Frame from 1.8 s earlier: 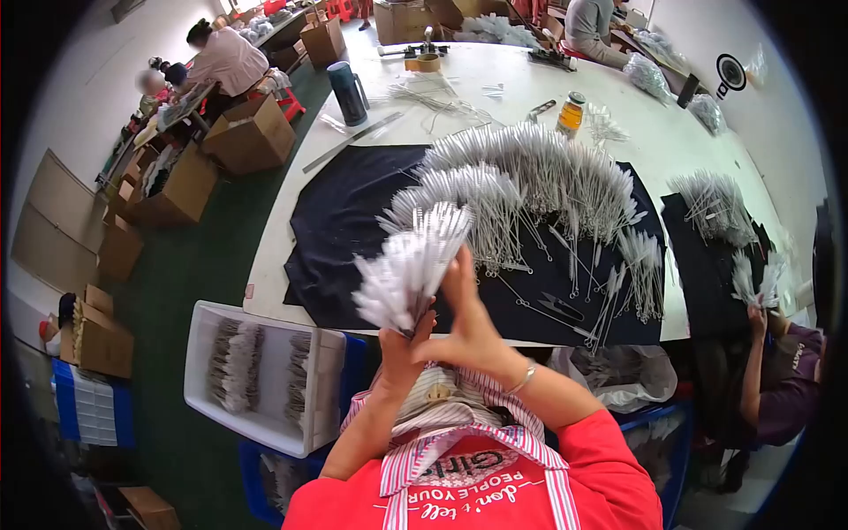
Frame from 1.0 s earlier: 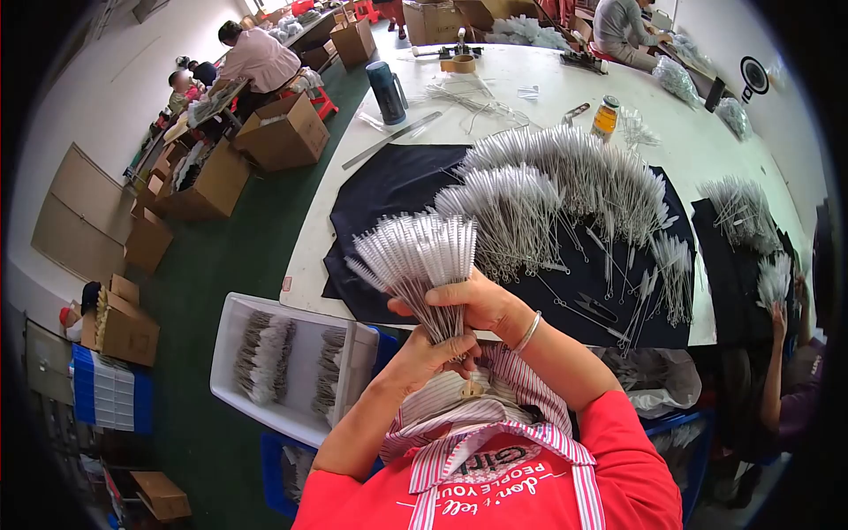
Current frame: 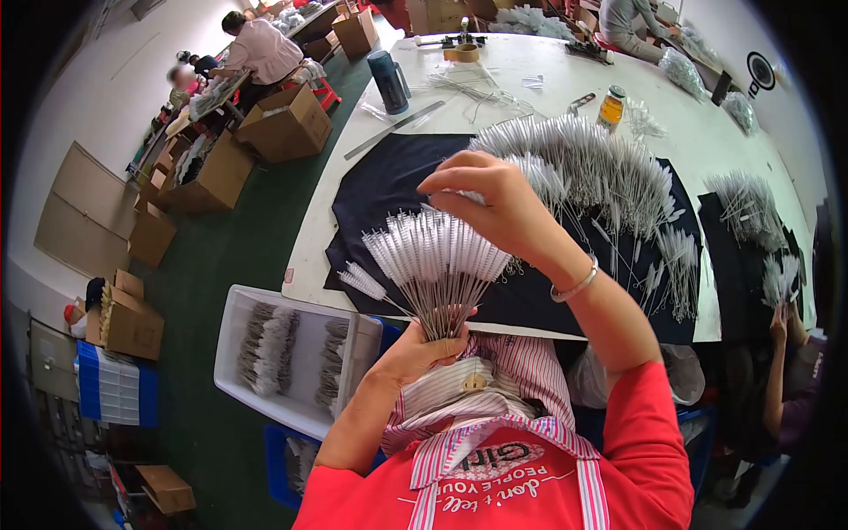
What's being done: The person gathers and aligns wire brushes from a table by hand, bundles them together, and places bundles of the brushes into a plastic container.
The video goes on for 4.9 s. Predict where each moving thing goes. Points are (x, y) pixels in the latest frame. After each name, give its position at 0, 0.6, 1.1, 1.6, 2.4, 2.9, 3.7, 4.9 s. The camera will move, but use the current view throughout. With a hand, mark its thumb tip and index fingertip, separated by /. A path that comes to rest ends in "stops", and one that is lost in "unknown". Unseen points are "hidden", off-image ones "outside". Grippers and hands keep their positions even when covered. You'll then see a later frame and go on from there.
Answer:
bundle of white wire brushes: (435, 265) (444, 266) (451, 255) (437, 259) (415, 252) (421, 244) (462, 223) (442, 288)
single wire brush: hidden (440, 228) (578, 87) (671, 215) hidden hidden hidden hidden
left hand: (467, 346)/(471, 312) (459, 333)/(455, 307) (468, 335)/(473, 305) (464, 331)/(470, 304) (473, 318)/(470, 286) (471, 313)/(461, 281) (477, 298)/(477, 272) (465, 367)/(472, 357)
right hand: (438, 200)/(432, 194) (444, 215)/(446, 210) (587, 57)/(582, 65) (646, 230)/(647, 236) (465, 253)/(454, 258) (464, 262)/(471, 261) (472, 253)/(468, 244) (457, 319)/(410, 289)

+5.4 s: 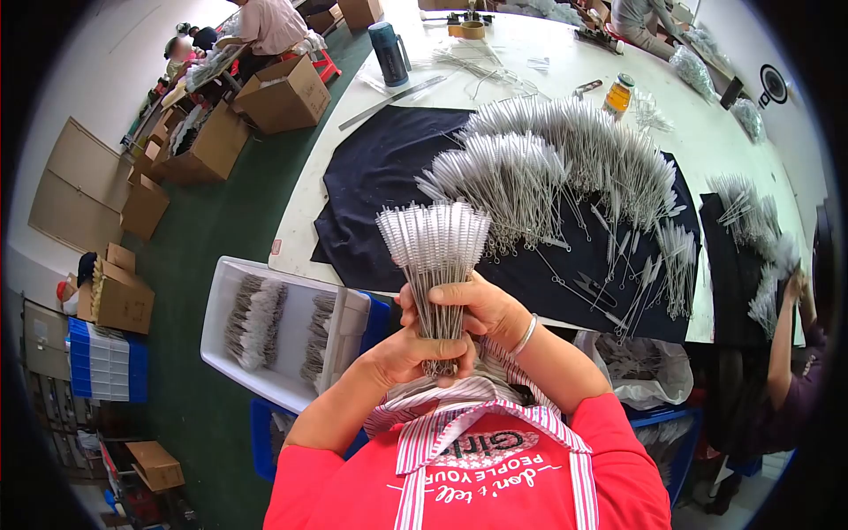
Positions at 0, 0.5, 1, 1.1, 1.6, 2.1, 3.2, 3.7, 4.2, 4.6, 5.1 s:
bundle of white wire brushes: (435, 262) (430, 274) (416, 225) (382, 177) (366, 155) (362, 166) stops
bundle of white wire brushes: hidden hidden hidden hidden hidden hidden (471, 175) (442, 192) (419, 193) (414, 201) (423, 198)
single wire brush: hidden (433, 241) (624, 198) (621, 256) (658, 282) hidden hidden hidden hidden hidden hidden
left hand: (459, 345)/(479, 337) (456, 338)/(459, 325) (431, 282)/(424, 280) (396, 229)/(391, 233) (374, 177)/(338, 179) (409, 185)/(419, 205) (477, 183)/(479, 185) (471, 198)/(454, 185) (453, 202)/(430, 191) (453, 206)/(443, 202) (478, 212)/(441, 203)
right hand: (435, 292)/(408, 280) (442, 235)/(436, 217) (655, 134)/(643, 139) (651, 173)/(642, 176) (676, 252)/(673, 257) (604, 223)/(612, 218) (511, 210)/(513, 193) (504, 219)/(493, 201) (496, 234)/(489, 211) (492, 244)/(474, 220) (457, 261)/(459, 208)

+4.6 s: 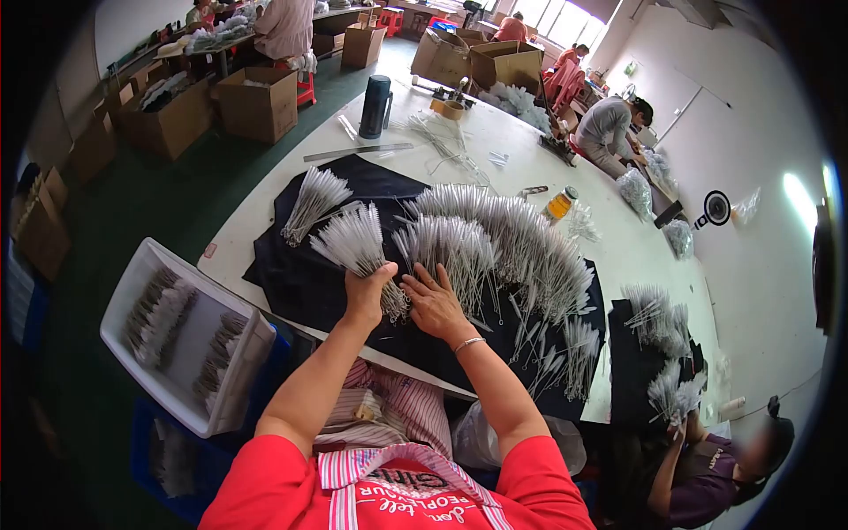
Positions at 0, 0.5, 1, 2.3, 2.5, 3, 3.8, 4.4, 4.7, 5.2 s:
bundle of white wire brushes: (360, 252) (374, 252) (411, 268) (367, 309) (399, 315) (398, 303) (381, 293) (392, 300) (400, 328) (413, 334)
left hand: (394, 267)/(385, 261) (420, 277)/(390, 261) (393, 312)/(424, 292) (336, 230)/(350, 222) (413, 286)/(413, 277) (415, 374)/(421, 377) (396, 361)/(397, 345) (402, 374)/(403, 349) (397, 404)/(399, 386) (393, 414)/(412, 384)
right hand: (415, 309)/(405, 284) (387, 317)/(401, 270) (420, 347)/(425, 349) (337, 256)/(357, 257) (389, 246)/(387, 239) (413, 350)/(404, 334) (369, 348)/(372, 297) (398, 335)/(414, 302) (466, 280)/(443, 272) (474, 254)/(465, 260)

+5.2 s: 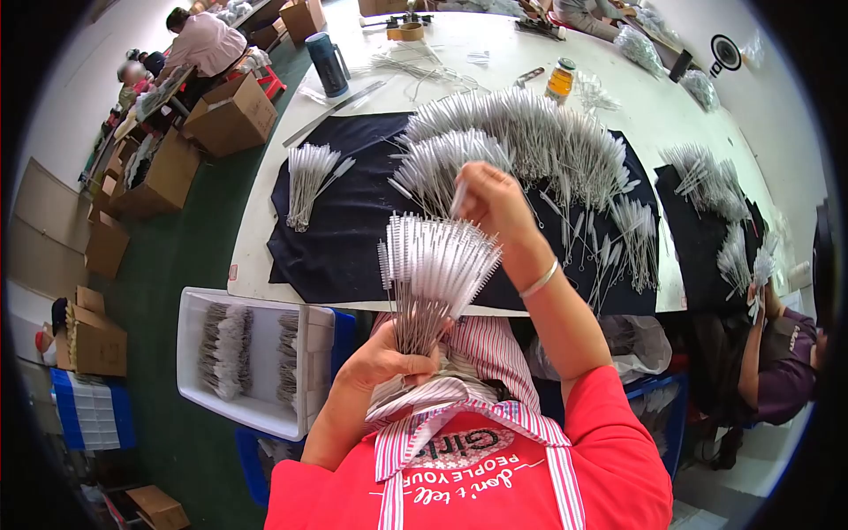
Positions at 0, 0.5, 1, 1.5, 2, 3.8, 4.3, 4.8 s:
bundle of white wire brushes: (432, 278) (376, 234) (354, 222) (360, 212) (366, 203) (395, 195) (374, 208) (382, 203)
single wire brush: (457, 203) (598, 223) hidden hidden hidden hidden hidden hidden
left hand: (435, 372)/(449, 332) (417, 303)/(408, 269) (413, 280)/(397, 261) (405, 266)/(392, 250) (410, 260)/(396, 239) (413, 249)/(406, 233) (409, 267)/(408, 250) (413, 256)/(394, 233)
right hand: (468, 166)/(461, 176) (599, 202)/(605, 203) (379, 244)/(385, 236) (406, 216)/(401, 226) (381, 228)/(384, 213) (376, 290)/(363, 276) (420, 214)/(417, 213) (369, 250)/(411, 191)

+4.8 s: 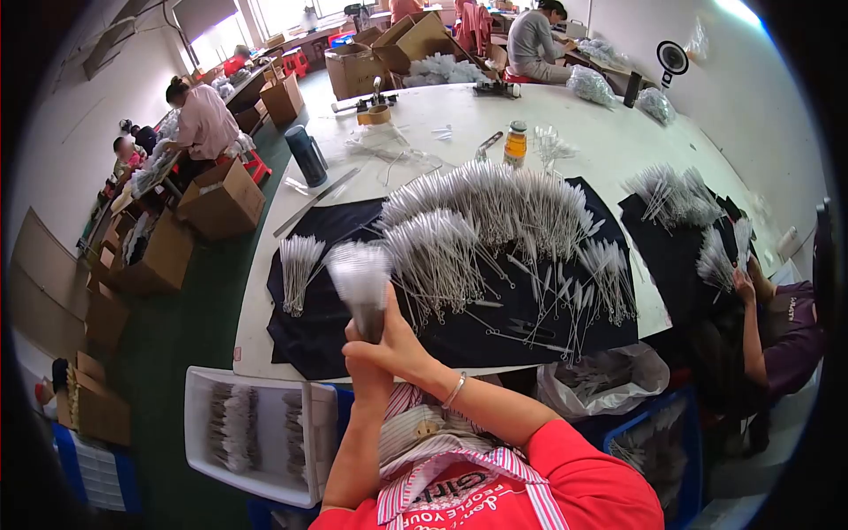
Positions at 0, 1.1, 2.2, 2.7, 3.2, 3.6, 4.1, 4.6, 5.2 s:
bundle of white wire brushes: (298, 269) (298, 269) (298, 269) (298, 269) (298, 269) (298, 269) (298, 269) (282, 254) hidden
bundle of white wire brushes: (362, 289) (349, 284) (352, 287) (356, 291) (388, 311) (323, 263) (295, 260) (287, 262) (236, 247)
left hand: (395, 331)/(376, 313) (398, 333)/(388, 312) (390, 338)/(382, 319) (396, 341)/(389, 330) (402, 361)/(392, 350) (331, 303)/(312, 295) (305, 289)/(283, 285) (292, 281)/(293, 277) (266, 265)/(261, 267)
right hand: (354, 330)/(385, 277) (387, 286)/(381, 286) (367, 309)/(369, 301) (381, 307)/(366, 290) (372, 337)/(372, 327) (343, 311)/(347, 296) (310, 260)/(309, 275) (296, 255)/(291, 278) (247, 276)/(251, 281)

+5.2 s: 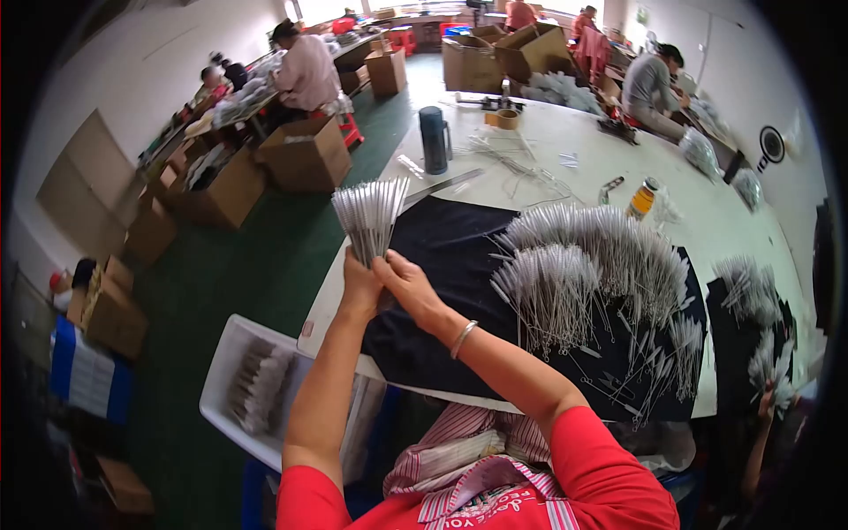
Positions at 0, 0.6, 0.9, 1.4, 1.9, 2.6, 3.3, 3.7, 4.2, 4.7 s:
bundle of white wire brushes: (370, 225) (385, 344) (392, 342) (401, 277) (406, 278) (416, 286) stops
bundle of white wire brushes: hidden hidden hidden hidden (572, 296) (566, 293) (567, 290) (583, 279) (619, 290) (612, 359)
left hand: (393, 254)/(384, 253) (416, 288)/(428, 281) (423, 290)/(430, 286) (424, 305)/(418, 295) (416, 302)/(372, 276) (509, 330)/(478, 297) (550, 328)/(515, 298) (540, 323)/(525, 287) (547, 317)/(545, 287) (555, 323)/(567, 308)
right hand: (375, 263)/(370, 266) (386, 332)/(396, 317) (385, 334)/(397, 329) (453, 370)/(464, 338) (567, 325)/(588, 311) (556, 312)/(583, 304) (559, 305)/(563, 289) (568, 305)/(570, 286) (598, 290)/(601, 286) (595, 327)/(601, 323)

